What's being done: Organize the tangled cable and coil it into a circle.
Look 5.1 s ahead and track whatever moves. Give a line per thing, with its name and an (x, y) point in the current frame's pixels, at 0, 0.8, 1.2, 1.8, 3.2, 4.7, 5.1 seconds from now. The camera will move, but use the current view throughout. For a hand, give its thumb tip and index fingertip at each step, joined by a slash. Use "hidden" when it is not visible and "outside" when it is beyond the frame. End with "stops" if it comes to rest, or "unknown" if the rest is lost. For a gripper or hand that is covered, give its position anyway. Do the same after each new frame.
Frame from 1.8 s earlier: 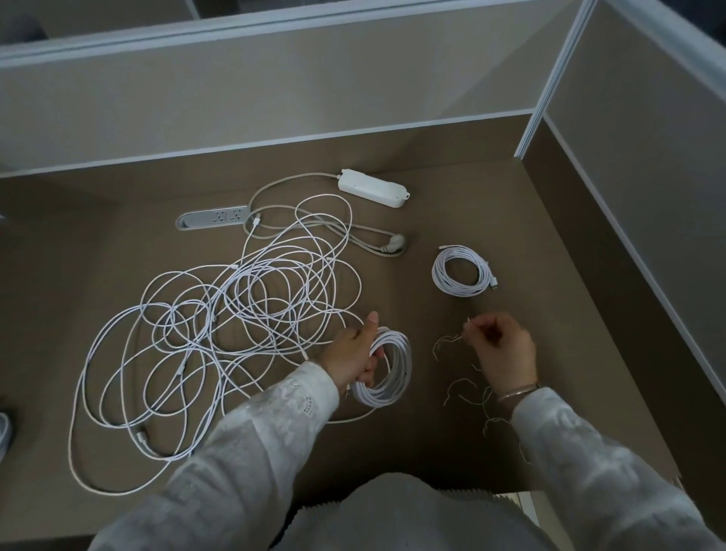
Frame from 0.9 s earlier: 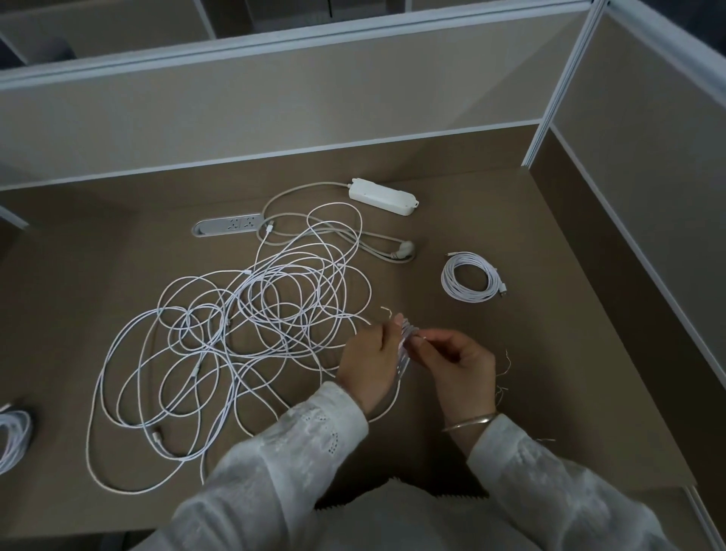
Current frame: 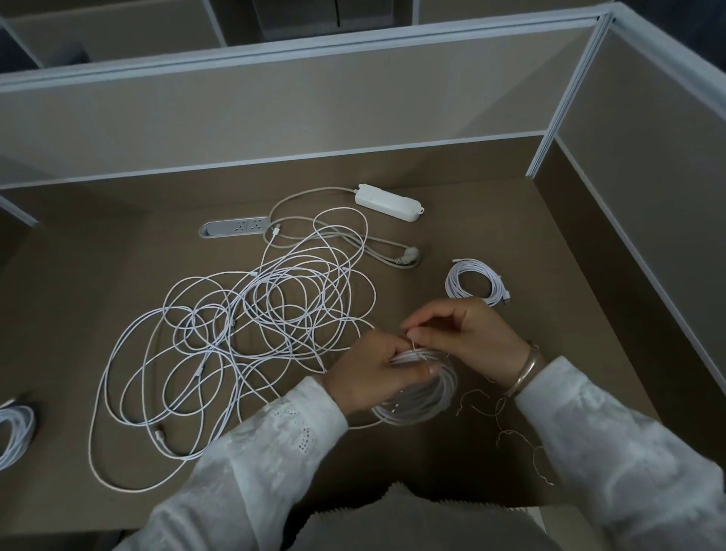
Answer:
coiled white cable: (415, 389) (407, 391) (398, 444) (403, 366) (356, 384) (81, 364) (90, 347)
thin white twist tie: (413, 344) (411, 346) (398, 368) hidden (355, 346) (40, 349) hidden
left hand: (437, 366)/(426, 373) (434, 373)/(397, 384) (414, 371)/(409, 396) (421, 377)/(395, 382) (375, 368)/(356, 318) (36, 389)/(42, 377) (56, 372)/(54, 367)
right hand: (410, 337)/(404, 329) (419, 353)/(417, 346) (397, 357)/(395, 354) (404, 346)/(399, 344) (355, 347)/(341, 344) (72, 376)/(64, 361) (110, 355)/(96, 351)

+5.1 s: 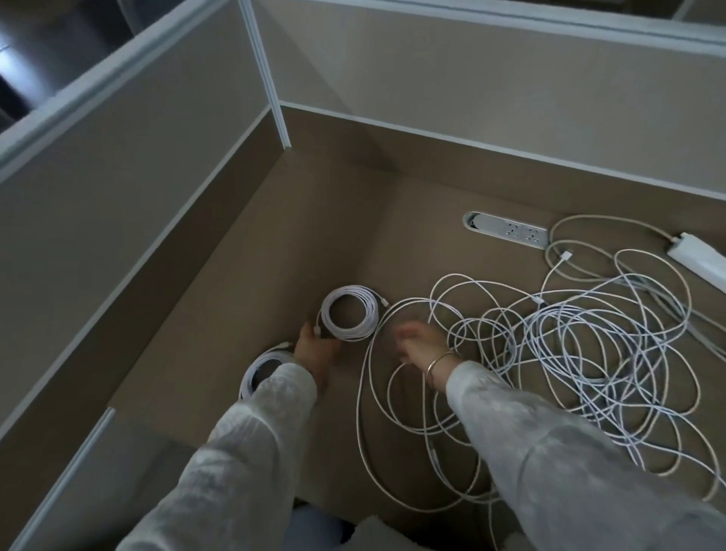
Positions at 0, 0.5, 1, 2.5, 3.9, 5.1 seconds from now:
long loose white cable: (579, 352) (579, 352) (579, 352) (578, 391) (563, 333) (498, 405)
left hand: (350, 343)/(328, 326) (430, 444)/(435, 435) (452, 451)/(452, 441) (470, 382)/(478, 388) (445, 329)/(425, 337) (540, 439)/(536, 474)
right hand: (399, 344)/(388, 335) (460, 481)/(463, 468) (509, 502)/(502, 501) (554, 445)/(537, 442) (647, 420)/(606, 440) (536, 422)/(532, 422)

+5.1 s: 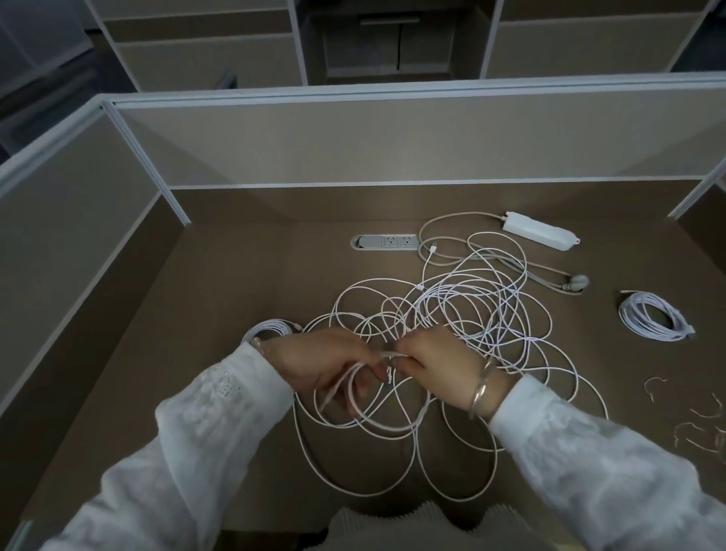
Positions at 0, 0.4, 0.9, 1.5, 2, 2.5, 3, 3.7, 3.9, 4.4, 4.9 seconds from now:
long loose white cable: (391, 369) (370, 352) (305, 287) (333, 321) (373, 344) (294, 303) (282, 285) (358, 327) (375, 343) (283, 287) (263, 278)
left hand: (385, 359)/(385, 382) (358, 317)/(345, 338) (256, 248)/(247, 271) (306, 271)/(309, 295) (369, 298)/(363, 325) (267, 260)/(240, 285) (250, 252)/(251, 279) (347, 288)/(339, 319) (360, 303)/(348, 326) (254, 246)/(232, 272) (231, 241)/(232, 271)
right hand: (388, 352)/(393, 358) (385, 341)/(404, 354) (455, 299)/(474, 319) (369, 351)/(374, 353) (380, 298)/(388, 305) (442, 320)/(457, 326) (415, 341)/(416, 349) (389, 277)/(378, 302) (403, 264)/(393, 288) (432, 331)/(448, 333) (415, 345)/(422, 354)

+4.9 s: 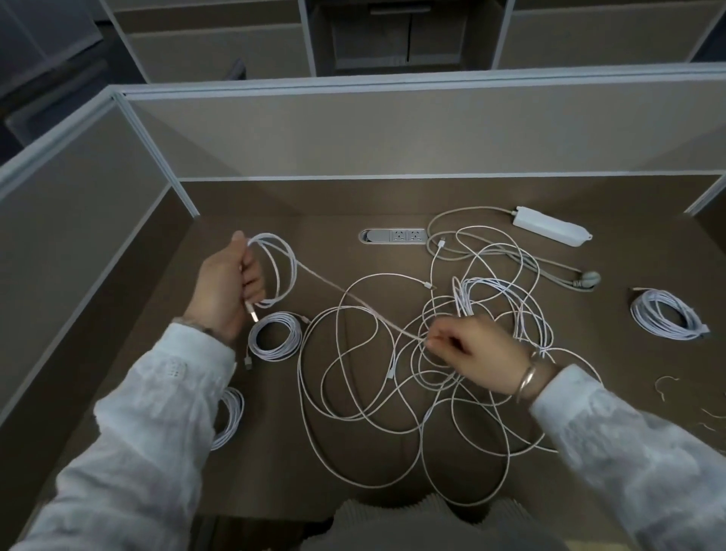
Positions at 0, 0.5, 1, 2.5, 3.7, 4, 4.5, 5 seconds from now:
long loose white cable: (272, 270) (345, 314) (381, 333) (384, 334) (276, 282) (325, 298) (382, 328) (304, 279)
left hand: (241, 233)/(242, 263) (344, 268)/(348, 301) (369, 281)/(349, 307) (363, 291)/(352, 318) (252, 252)/(255, 272) (311, 254)/(313, 281) (372, 296)/(361, 312) (288, 249)/(287, 264)
right hand: (423, 339)/(430, 349) (375, 288)/(376, 307) (397, 277)/(397, 295) (412, 322)/(403, 332) (431, 359)/(434, 364) (370, 348)/(368, 351) (394, 270)/(395, 280) (436, 318)/(442, 325)

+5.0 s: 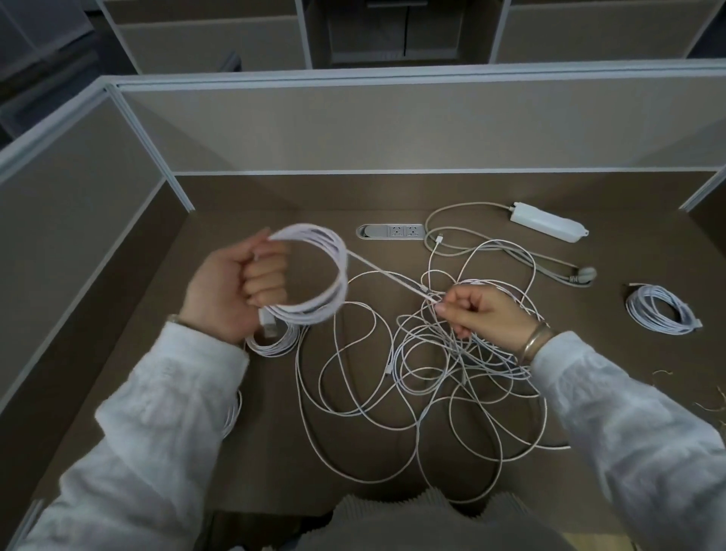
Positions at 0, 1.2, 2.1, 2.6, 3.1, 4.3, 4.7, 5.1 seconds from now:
long loose white cable: (304, 274) (392, 322) (352, 304) (267, 228) (319, 247) (341, 269) (403, 327) (404, 327)
left hand: (287, 243)/(288, 258) (375, 277)/(368, 303) (331, 254)/(315, 279) (225, 194)/(224, 218) (285, 209)/(288, 239) (320, 220)/(328, 260) (394, 276)/(380, 296) (386, 278)/(373, 301)
right hand: (436, 313)/(442, 319) (398, 258)/(397, 270) (428, 305)/(435, 312) (458, 296)/(463, 304) (452, 244)/(454, 260) (394, 277)/(398, 310) (390, 255)/(408, 260) (415, 301)/(426, 315)

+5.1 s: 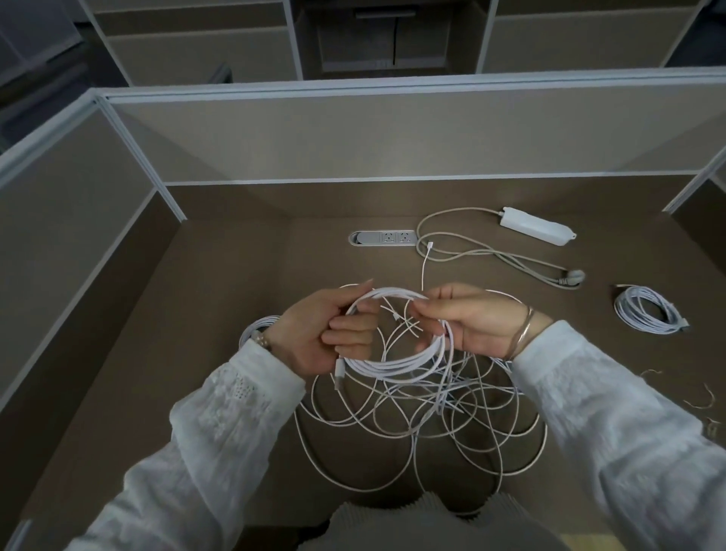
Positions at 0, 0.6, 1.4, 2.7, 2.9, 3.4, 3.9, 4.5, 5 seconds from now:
long loose white cable: (396, 333) (405, 323) (337, 282) (303, 278) (325, 290) (379, 331) (338, 313) (238, 235) (316, 286)
left hand: (377, 285)/(364, 308) (380, 299)/(370, 318) (300, 233)/(291, 268) (278, 237)/(280, 263) (309, 247)/(304, 273) (374, 277)/(371, 304) (326, 251)/(301, 288) (195, 195)/(197, 229) (306, 237)/(304, 278)
right hand: (406, 307)/(416, 321) (436, 258)/(419, 296) (392, 350)/(394, 370) (389, 351)/(377, 361) (376, 328)/(366, 352) (389, 280)/(379, 298) (415, 313)/(433, 306) (447, 314)/(458, 321) (367, 332)/(374, 345)

